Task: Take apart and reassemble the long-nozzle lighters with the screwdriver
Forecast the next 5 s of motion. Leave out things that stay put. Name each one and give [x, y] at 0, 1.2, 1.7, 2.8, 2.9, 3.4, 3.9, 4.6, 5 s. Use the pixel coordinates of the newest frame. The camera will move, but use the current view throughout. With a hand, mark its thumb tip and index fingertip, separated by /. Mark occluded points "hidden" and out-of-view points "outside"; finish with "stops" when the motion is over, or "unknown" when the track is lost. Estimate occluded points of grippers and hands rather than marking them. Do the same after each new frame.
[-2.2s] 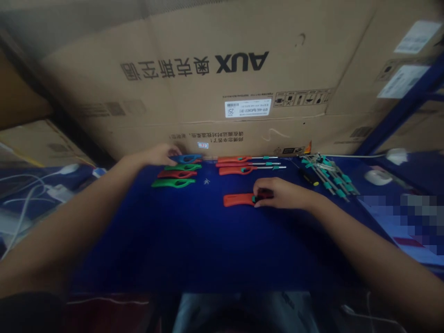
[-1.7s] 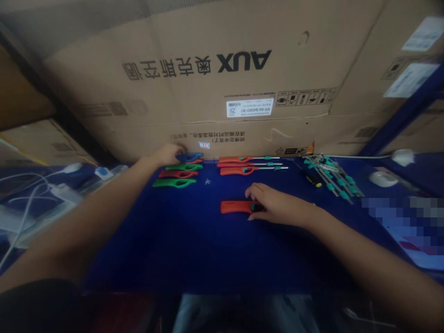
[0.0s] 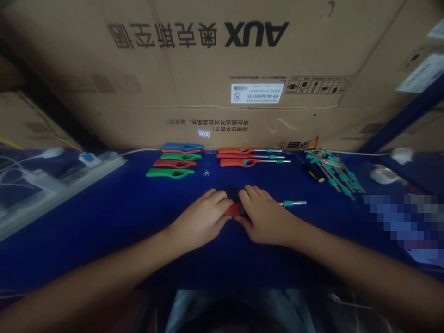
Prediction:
red lighter: [233, 210] [235, 211] [236, 212] [238, 204] [238, 202] [236, 210] stops
metal nozzle and igniter assembly: hidden hidden hidden hidden hidden [255, 191] [259, 190] [267, 184] [274, 173]
left hand: [230, 214]/[234, 212] [235, 214]/[240, 209] [238, 216]/[245, 206] [238, 211]/[239, 202] [237, 207]/[237, 198] [224, 183]/[226, 183] [231, 201]/[225, 193] [227, 195]/[220, 192] [211, 186]/[204, 186]
right hand: [239, 215]/[241, 208] [241, 218]/[245, 208] [243, 220]/[247, 210] [246, 218]/[247, 199] [247, 207]/[249, 194] [246, 194]/[253, 205] [248, 193]/[249, 198] [252, 190]/[254, 193] [257, 176]/[262, 183]

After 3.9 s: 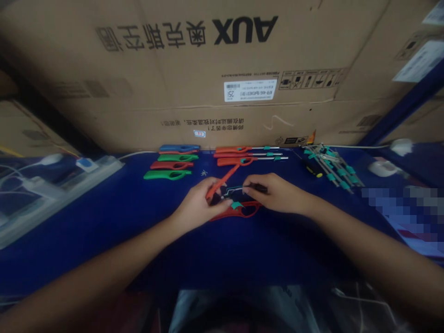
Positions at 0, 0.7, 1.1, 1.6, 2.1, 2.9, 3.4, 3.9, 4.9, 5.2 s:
red lighter: [232, 211] [233, 209] [233, 209] [218, 193] [224, 197] [226, 202] stops
metal nozzle and igniter assembly: [255, 188] [262, 182] [269, 170] [244, 197] [246, 204] [320, 151] [323, 152] [326, 153] hidden hidden
left hand: [228, 200]/[222, 192] [224, 194]/[217, 192] [208, 186]/[201, 186] [237, 198]/[232, 208] [231, 215]/[230, 196] [219, 211]/[226, 200] [218, 208]/[224, 201] [214, 208]/[219, 198] [221, 203]/[225, 200] [221, 208]/[223, 201]
right hand: [245, 192]/[246, 196] [248, 188]/[251, 192] [252, 174]/[258, 181] [232, 209]/[233, 194] [235, 209]/[241, 202] [311, 153]/[315, 155] unknown

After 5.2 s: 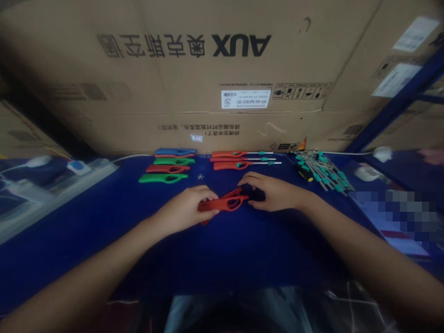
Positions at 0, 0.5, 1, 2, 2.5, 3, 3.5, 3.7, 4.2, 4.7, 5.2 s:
red lighter: [222, 203] [222, 203] [222, 203] [221, 200] [205, 193] [167, 156] [172, 158] stops
red lighter: [229, 166] [229, 166] [229, 166] [229, 166] [229, 166] [232, 176] [234, 198] [233, 204] [232, 209] stops
left hand: [218, 211]/[219, 204] [212, 214]/[216, 206] [214, 210]/[219, 201] [209, 207]/[218, 198] [192, 198]/[199, 190] [161, 160]/[162, 156] [167, 161]/[171, 156] [211, 193]/[212, 186] [227, 213]/[230, 209] [228, 215]/[231, 208] [230, 215]/[234, 206]
right hand: [251, 202]/[237, 190] [248, 199]/[240, 195] [249, 200]/[246, 199] [248, 198]/[247, 196] [244, 189]/[237, 174] [245, 186]/[245, 180] [248, 204]/[250, 190] [248, 213]/[252, 198] [241, 220]/[248, 205] [239, 222]/[247, 206] [240, 223]/[243, 204]

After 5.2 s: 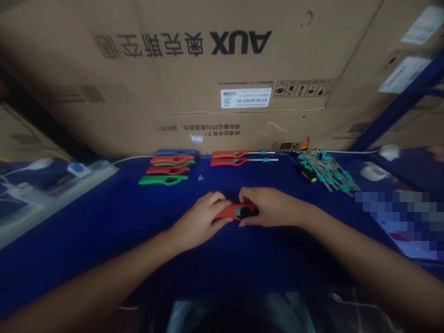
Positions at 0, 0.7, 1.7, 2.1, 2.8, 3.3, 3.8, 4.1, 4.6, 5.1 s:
red lighter: [232, 212] [230, 200] [228, 203] [226, 205] [225, 211] [215, 196] [224, 204] [218, 201] stops
metal nozzle and igniter assembly: hidden [256, 190] [256, 195] [261, 190] [272, 174] [245, 208] [252, 220] [285, 156] [314, 152] [308, 149]
left hand: [231, 217]/[235, 208] [225, 197]/[227, 190] [228, 209]/[220, 206] [221, 200]/[220, 198] [205, 192]/[199, 194] [238, 212]/[234, 204] [228, 216]/[226, 205] [215, 214]/[216, 201] [213, 215]/[220, 202] [215, 213]/[220, 202]
right hand: [242, 226]/[244, 206] [243, 194]/[243, 198] [243, 197]/[242, 199] [245, 193]/[249, 199] [254, 177]/[259, 185] [233, 218]/[230, 198] [254, 227]/[240, 231] [279, 166]/[273, 164] [307, 157]/[313, 145] [301, 155]/[309, 135]

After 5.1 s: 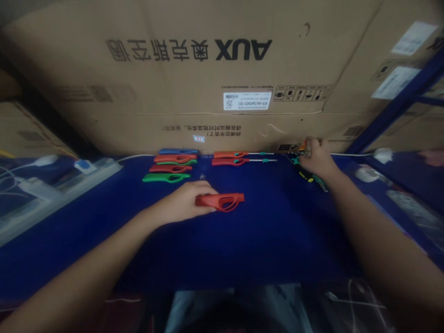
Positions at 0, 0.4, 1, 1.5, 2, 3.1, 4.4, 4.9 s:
red lighter: [219, 201] [220, 204] [192, 183] [173, 165] stops
dark red lighter: [228, 162] [228, 162] [231, 167] [234, 186] [230, 199] [231, 216] [225, 205] [228, 203]
left hand: [216, 210]/[221, 199] [217, 213]/[222, 202] [188, 190]/[191, 183] [171, 169]/[171, 163] [167, 168]/[175, 160] [231, 223]/[232, 215] [218, 194]/[218, 191] [225, 204]/[222, 204]
right hand: [299, 156]/[306, 138] [252, 177]/[249, 163] [263, 175]/[258, 174] [253, 192]/[252, 180] [248, 205]/[244, 194] [243, 225]/[244, 215] [243, 199]/[246, 204] [246, 195]/[249, 201]

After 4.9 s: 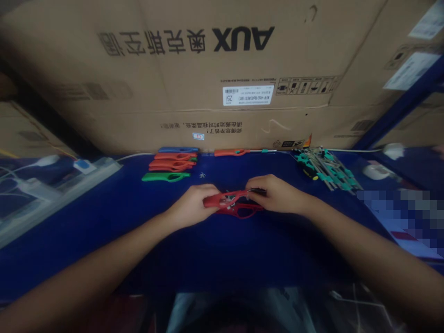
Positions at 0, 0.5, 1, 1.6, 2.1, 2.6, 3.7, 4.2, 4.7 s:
dark red lighter: [228, 203] [231, 209] [225, 196] [229, 206] [226, 209] [225, 209] [203, 198] [161, 169] hidden
orange lighter: [230, 152] [230, 152] [230, 152] [230, 152] [230, 152] [230, 152] [227, 169] [233, 194] [239, 200]
metal nozzle and igniter assembly: [257, 192] [272, 167] [243, 193] [249, 190] [314, 145] hidden hidden hidden hidden
left hand: [225, 203]/[222, 204] [203, 183]/[200, 180] [233, 192]/[232, 195] [233, 215]/[225, 207] [224, 229]/[228, 205] [223, 218]/[228, 206] [196, 208]/[209, 195] [168, 171]/[165, 165] unknown
right hand: [247, 194]/[250, 201] [256, 167]/[261, 177] [230, 203]/[234, 191] [247, 195]/[242, 193] [310, 149]/[312, 150] unknown

